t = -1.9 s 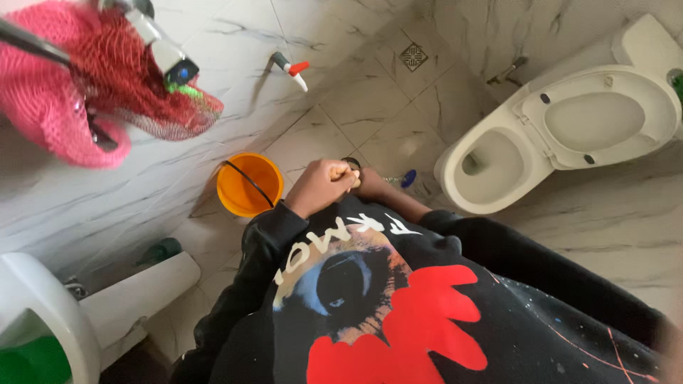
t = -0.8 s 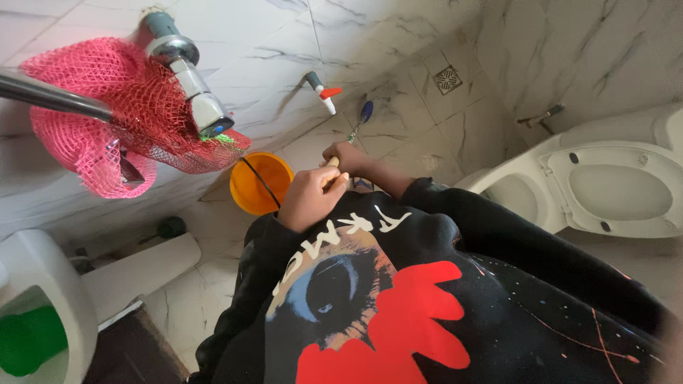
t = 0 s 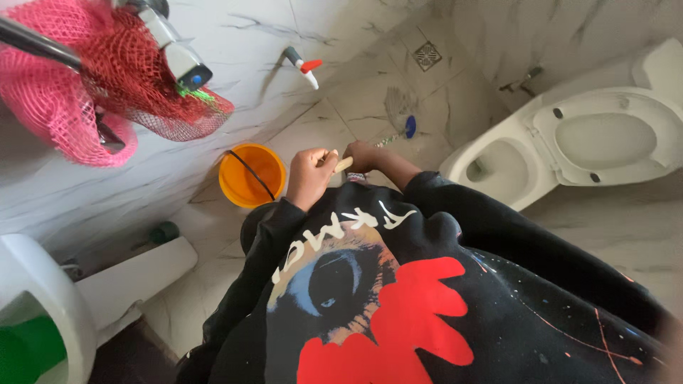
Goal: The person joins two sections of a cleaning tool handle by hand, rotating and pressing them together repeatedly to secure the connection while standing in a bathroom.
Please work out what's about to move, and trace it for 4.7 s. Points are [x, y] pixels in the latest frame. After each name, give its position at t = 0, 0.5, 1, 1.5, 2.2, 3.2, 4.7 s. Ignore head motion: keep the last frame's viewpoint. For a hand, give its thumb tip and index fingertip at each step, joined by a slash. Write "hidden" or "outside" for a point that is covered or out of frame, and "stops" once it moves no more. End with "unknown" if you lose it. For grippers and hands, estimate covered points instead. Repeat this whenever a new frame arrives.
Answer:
mop with wooden handle and blue head: [381, 143] [375, 199] [369, 205] [374, 196] [344, 87] [349, 68] [362, 220]
left hand: [335, 154]/[330, 171] [324, 204]/[320, 221] [321, 215]/[317, 232] [308, 183]/[305, 201] [320, 101]/[304, 121] [276, 54]/[284, 81] [339, 259]/[330, 265]
right hand: [350, 173]/[353, 169] [342, 214]/[344, 210] [336, 214]/[337, 210] [339, 199]/[343, 192] [322, 125]/[326, 114] [319, 114]/[324, 115] [337, 233]/[341, 228]

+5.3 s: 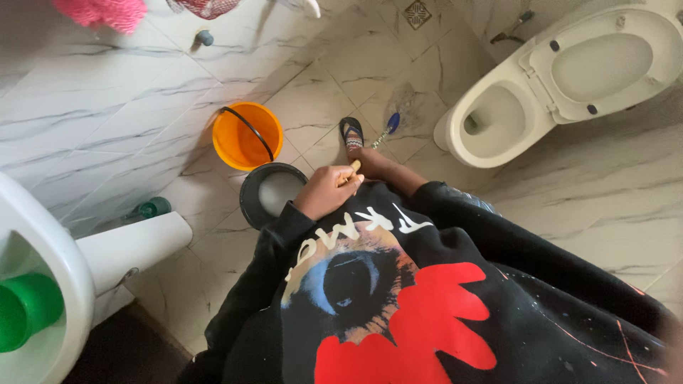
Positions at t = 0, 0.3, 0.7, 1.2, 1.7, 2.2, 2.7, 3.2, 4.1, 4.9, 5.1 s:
mop with wooden handle and blue head: [376, 144] [379, 144] [379, 148] [363, 144] [358, 146] [390, 155] [449, 189] [504, 202] [517, 201] [442, 183] [417, 167]
left hand: [361, 178]/[350, 186] [372, 191]/[364, 192] [373, 198]/[369, 196] [328, 158]/[326, 166] [310, 154]/[306, 170] [353, 147]/[347, 154] [410, 147]/[406, 160] [486, 190]/[485, 194] [495, 200]/[487, 212] [413, 176]/[407, 192] [398, 167]/[391, 179]
right hand: [350, 172]/[352, 166] [357, 178]/[355, 169] [360, 177]/[361, 169] [337, 173]/[343, 170] [334, 171]/[342, 168] [348, 179]/[356, 176] [395, 188]/[398, 188] [445, 201]/[447, 199] [457, 204]/[460, 201] [396, 189]/[393, 186] [373, 177]/[377, 175]

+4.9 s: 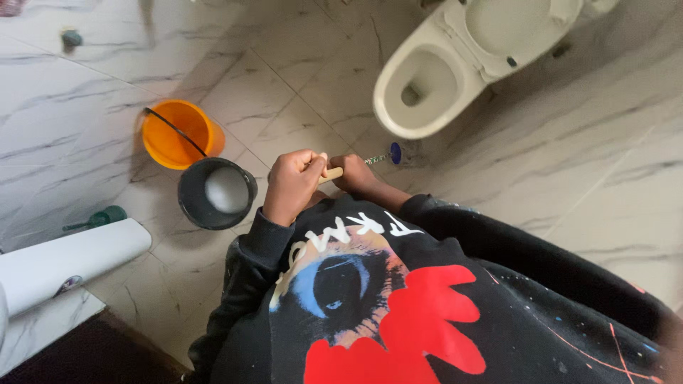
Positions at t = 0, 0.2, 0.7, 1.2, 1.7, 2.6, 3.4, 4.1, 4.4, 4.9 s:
mop with wooden handle and blue head: [368, 161] [337, 149] [290, 128] [281, 117] [300, 122] [326, 133] [343, 2] outside [300, 2] [335, 57]
left hand: [323, 159]/[322, 176] [297, 152]/[296, 166] [94, 125]/[108, 125] outside outside [322, 159]/[316, 156] [351, 48]/[336, 51] outside outside [347, 61]/[329, 70]
right hand: [332, 174]/[329, 171] [306, 166]/[311, 164] [272, 130]/[281, 133] [260, 108]/[278, 119] [280, 109]/[290, 123] [318, 139]/[324, 133] [321, 36]/[330, 37] [283, 40]/[290, 39] [306, 45]/[302, 39] [337, 76]/[336, 73]

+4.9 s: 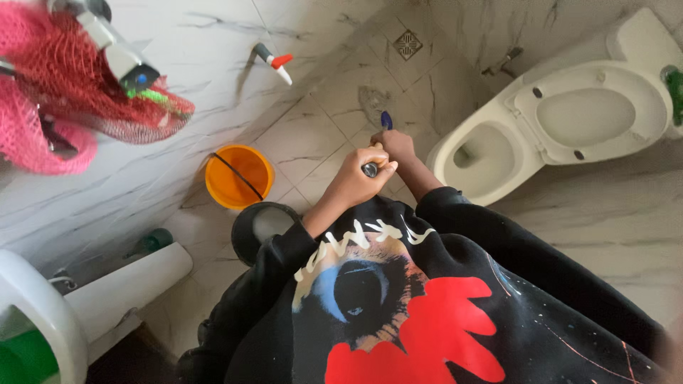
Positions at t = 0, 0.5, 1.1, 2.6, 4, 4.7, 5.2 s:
mop with wooden handle and blue head: [379, 144] [337, 192] [319, 189] [363, 196] [357, 222] [385, 233] [441, 248]
left hand: [394, 165]/[376, 169] [363, 236]/[355, 233] [309, 220]/[308, 230] [368, 222]/[360, 227] [325, 236]/[319, 258] [331, 219]/[325, 244] [383, 237]/[377, 261]
right hand: [375, 152]/[374, 148] [335, 196]/[338, 192] [300, 209]/[302, 201] [349, 202]/[353, 195] [326, 230]/[333, 224] [337, 235]/[344, 233] [390, 249]/[395, 247]

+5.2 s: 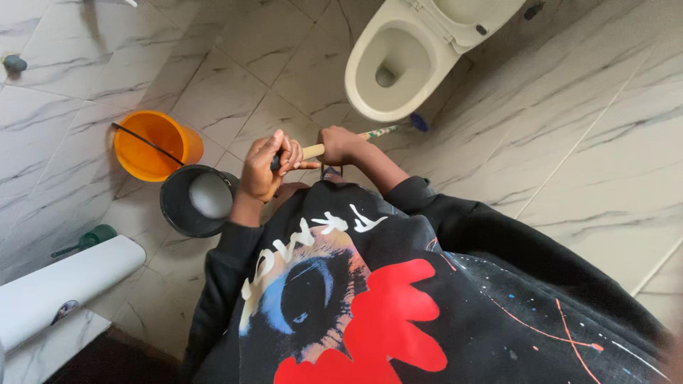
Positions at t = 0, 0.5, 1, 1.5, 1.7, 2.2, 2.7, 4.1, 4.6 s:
mop with wooden handle and blue head: [363, 137] [354, 152] [321, 159] [259, 120] [229, 105] [219, 90] [224, 88] [214, 7] [262, 63]
left hand: [275, 131]/[280, 161] [270, 151]/[274, 181] [253, 158]/[257, 185] [216, 135]/[214, 163] [186, 123]/[183, 150] [166, 100]/[169, 128] [152, 68]/[155, 102] [114, 4]/[141, 35] [175, 69]/[186, 100]
right hand: [321, 159]/[327, 157] [308, 185]/[315, 179] [290, 187]/[295, 180] [250, 159]/[256, 147] [231, 154]/[232, 139] [220, 130]/[225, 120] [235, 106]/[237, 96] [218, 56]/[217, 54] [245, 101]/[252, 96]

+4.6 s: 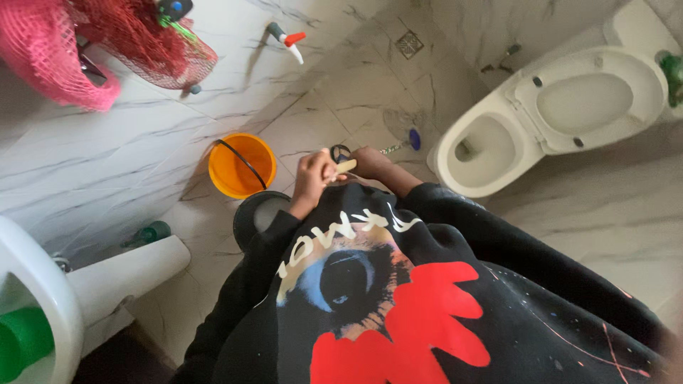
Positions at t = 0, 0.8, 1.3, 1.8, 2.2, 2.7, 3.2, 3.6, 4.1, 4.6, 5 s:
mop with wooden handle and blue head: [382, 151] [346, 181] [353, 189] [344, 202] [372, 211] [410, 234] [429, 234] [423, 235] [400, 238] [387, 234] [377, 219]
left hand: [325, 149]/[323, 174] [299, 198]/[296, 221] [309, 217]/[306, 239] [330, 241]/[317, 253] [343, 228]/[336, 254] [362, 225]/[357, 250] [382, 226]/[378, 249] [369, 231]/[365, 254] [335, 236]/[333, 258] [321, 225]/[318, 246] [311, 201]/[308, 223]
right hand: [347, 171]/[352, 166] [319, 196]/[327, 197] [329, 206]/[342, 205] [315, 216]/[329, 216] [345, 229]/[351, 226] [374, 241]/[378, 240] [396, 242]/[399, 239] [391, 245]/[390, 243] [370, 251]/[371, 249] [360, 243]/[363, 243] [349, 229]/[352, 227]

